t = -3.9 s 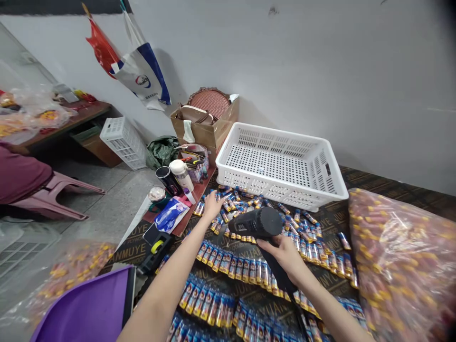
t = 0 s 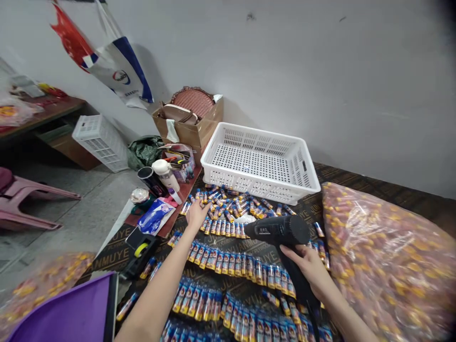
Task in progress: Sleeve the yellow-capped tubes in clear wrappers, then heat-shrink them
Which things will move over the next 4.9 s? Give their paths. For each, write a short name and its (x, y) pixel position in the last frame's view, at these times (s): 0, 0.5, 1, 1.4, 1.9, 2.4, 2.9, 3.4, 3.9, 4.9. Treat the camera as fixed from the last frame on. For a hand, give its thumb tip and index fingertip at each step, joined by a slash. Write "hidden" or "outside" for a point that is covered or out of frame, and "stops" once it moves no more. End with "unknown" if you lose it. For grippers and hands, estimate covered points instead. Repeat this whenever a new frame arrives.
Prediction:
black heat gun: (283, 234) (239, 226) (332, 245) (375, 257) (392, 260) (443, 283) (398, 285) (340, 249) (342, 245) (330, 250)
left hand: (209, 204)/(202, 201) (159, 235)/(156, 234) (203, 228)/(199, 225) (268, 242)/(266, 240) (278, 256)/(275, 254) (304, 252)/(303, 248) (290, 244)/(294, 241) (240, 224)/(238, 215) (257, 230)/(258, 225) (236, 210)/(237, 202)
right hand: (281, 246)/(277, 244) (236, 240)/(233, 234) (333, 260)/(325, 255) (371, 269)/(358, 261) (382, 267)/(371, 259) (435, 297)/(413, 283) (399, 299)/(380, 287) (339, 262)/(327, 254) (340, 259)/(328, 250) (328, 262)/(317, 254)

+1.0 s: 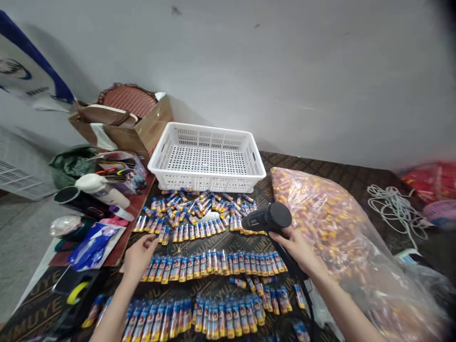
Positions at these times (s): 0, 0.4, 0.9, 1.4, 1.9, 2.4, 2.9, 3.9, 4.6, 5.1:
black heat gun: (269, 220) (298, 220) (310, 219) (335, 225) (316, 236) (279, 221) (279, 218) (271, 225) (323, 238) (349, 245)
left hand: (157, 239)/(154, 238) (228, 233)/(227, 231) (239, 243)/(237, 242) (259, 232)/(259, 228) (249, 229)/(252, 224) (199, 223)/(196, 215) (217, 225)/(219, 220) (194, 210)/(195, 202) (240, 223)/(240, 220) (270, 230)/(269, 226)
right hand: (269, 233)/(266, 231) (296, 231)/(290, 227) (304, 226)/(300, 222) (331, 237)/(322, 232) (316, 246)/(307, 242) (278, 232)/(272, 228) (277, 230)/(271, 225) (270, 236)/(264, 231) (317, 247)/(312, 242) (345, 253)/(340, 248)

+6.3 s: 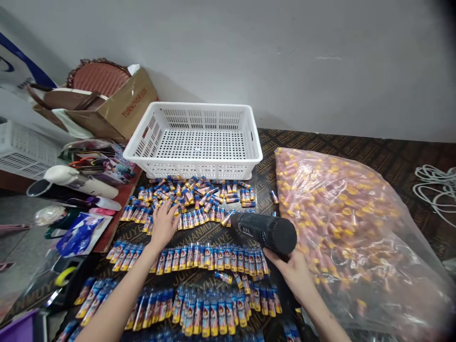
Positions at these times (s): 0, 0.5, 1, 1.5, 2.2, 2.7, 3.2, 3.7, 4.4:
black heat gun: (271, 234) (290, 218) (266, 220) (375, 312) (216, 218) (269, 302) outside outside outside
left hand: (179, 214)/(178, 206) (162, 223)/(161, 214) (140, 254)/(140, 242) outside/(91, 338) outside outside outside outside (271, 301)/(275, 284)
right hand: (264, 250)/(261, 239) (281, 231)/(280, 224) (258, 244)/(261, 230) outside/(355, 319) (207, 229)/(213, 223) outside/(267, 307) outside outside outside

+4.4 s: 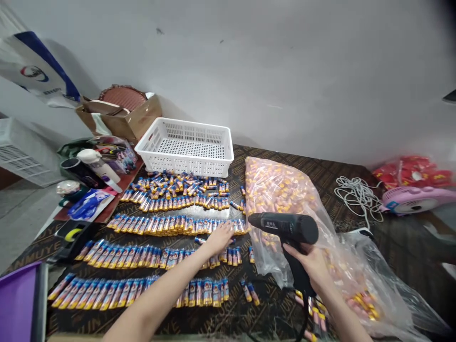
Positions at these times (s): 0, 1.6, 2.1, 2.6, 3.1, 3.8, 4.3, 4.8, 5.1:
black heat gun: (289, 231) (246, 227) (292, 209) (274, 221) (256, 223) (204, 212) (166, 210) (229, 214) (227, 217)
left hand: (232, 240)/(235, 231) (144, 242)/(143, 237) (258, 245)/(260, 234) unknown
right hand: (284, 245)/(284, 239) (245, 240)/(244, 233) (287, 222)/(287, 219) (272, 233)/(271, 232) (254, 235)/(253, 232) (199, 227)/(204, 223) (160, 225)/(167, 221) (219, 227)/(226, 224) (217, 230)/(223, 229)

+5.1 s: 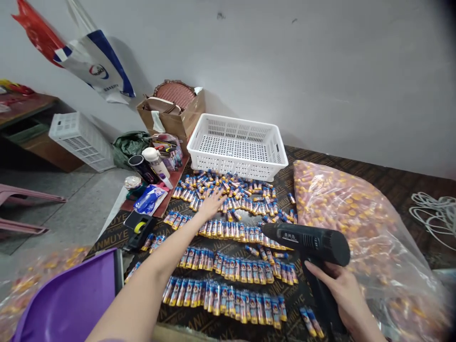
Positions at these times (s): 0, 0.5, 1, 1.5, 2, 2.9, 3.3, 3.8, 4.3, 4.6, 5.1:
black heat gun: (313, 247) (291, 243) (266, 236) (231, 227) (200, 220) (269, 234) (213, 225) (286, 245) (288, 242) (260, 234) (251, 229)
left hand: (222, 209)/(230, 201) (216, 225)/(224, 218) (179, 210)/(173, 197) (124, 266)/(116, 255) (116, 282)/(110, 271) (150, 254)/(149, 246) (147, 256)/(148, 249) (199, 239)/(203, 228) (218, 211)/(224, 202) (201, 201)/(202, 193) (201, 237)/(208, 221)
right hand: (306, 264)/(305, 258) (287, 259)/(285, 254) (264, 255)/(263, 248) (227, 247)/(229, 239) (195, 239)/(200, 229) (265, 252)/(265, 247) (209, 244)/(211, 236) (279, 263)/(279, 256) (281, 260)/(280, 254) (257, 252)/(256, 246) (247, 247)/(246, 240)

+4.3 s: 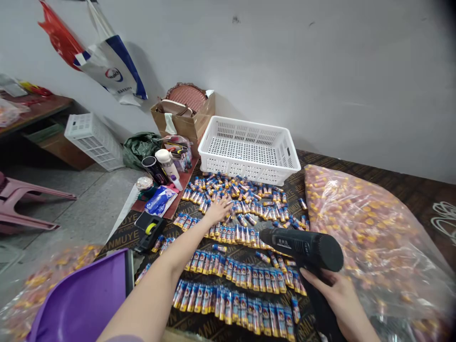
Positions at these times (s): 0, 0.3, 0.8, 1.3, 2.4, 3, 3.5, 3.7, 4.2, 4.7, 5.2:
black heat gun: (308, 251) (278, 241) (269, 236) (281, 239) (288, 244) (205, 212) (198, 207) (218, 214) (209, 212) (241, 225) (302, 242)
left hand: (229, 215)/(235, 206) (212, 203)/(213, 196) (212, 241)/(219, 225) (207, 195)/(208, 186) (201, 223)/(197, 213) (146, 228)/(146, 225) (135, 264)/(136, 262) (144, 254)/(144, 251) (148, 255)/(148, 251) (173, 237)/(176, 234) (201, 244)/(203, 241)
right hand: (302, 270)/(299, 264) (276, 260)/(273, 253) (267, 255)/(263, 247) (278, 259)/(276, 252) (284, 264)/(282, 257) (201, 230)/(205, 223) (195, 223)/(198, 217) (217, 229)/(218, 224) (208, 228)/(210, 223) (240, 244)/(240, 239) (300, 263)/(296, 254)

